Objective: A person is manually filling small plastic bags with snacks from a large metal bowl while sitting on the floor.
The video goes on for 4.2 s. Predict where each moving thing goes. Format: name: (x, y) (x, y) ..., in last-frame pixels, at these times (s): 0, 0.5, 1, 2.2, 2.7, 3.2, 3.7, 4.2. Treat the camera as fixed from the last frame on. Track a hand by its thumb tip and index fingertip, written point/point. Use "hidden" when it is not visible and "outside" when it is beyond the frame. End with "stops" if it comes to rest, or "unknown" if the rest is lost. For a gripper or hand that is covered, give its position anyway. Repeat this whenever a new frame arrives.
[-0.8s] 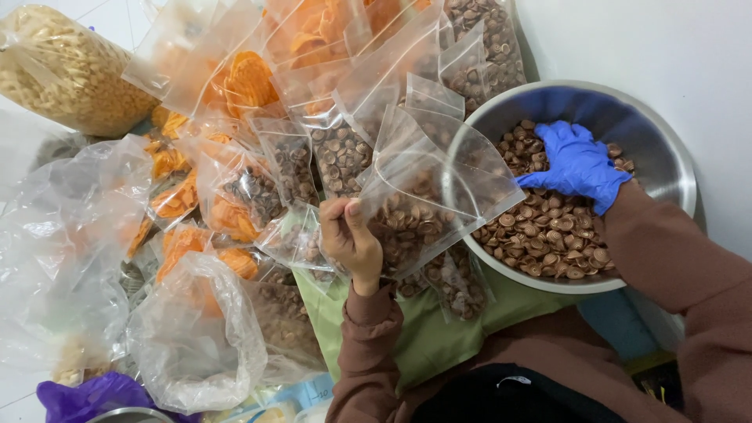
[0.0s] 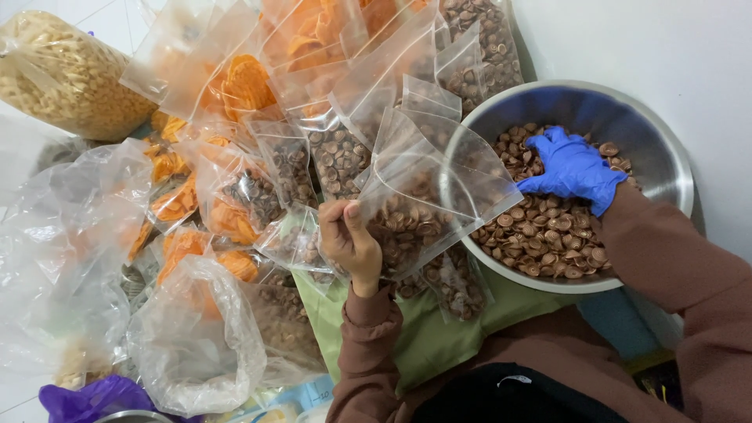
right hand: (515, 188)/(528, 143) (516, 185)/(535, 134) (513, 188)/(538, 144) (513, 177)/(546, 144) (514, 180)/(544, 147) (516, 181)/(530, 141) (516, 182)/(527, 149) (514, 183)/(531, 154)

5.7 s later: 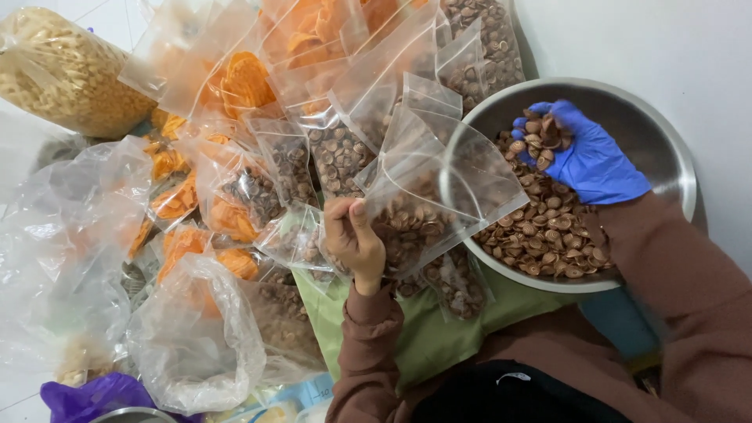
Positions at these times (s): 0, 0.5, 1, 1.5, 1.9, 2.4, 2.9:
handful of brown spiral snacks: (542, 136) (525, 130) (520, 132) (510, 128) (501, 138) (486, 153) (459, 189)
right hand: (556, 106)/(531, 112) (551, 95)/(523, 96) (545, 89)/(516, 98) (531, 82)/(509, 90) (524, 98)/(496, 108) (492, 118)/(480, 111) (500, 112)/(465, 125)

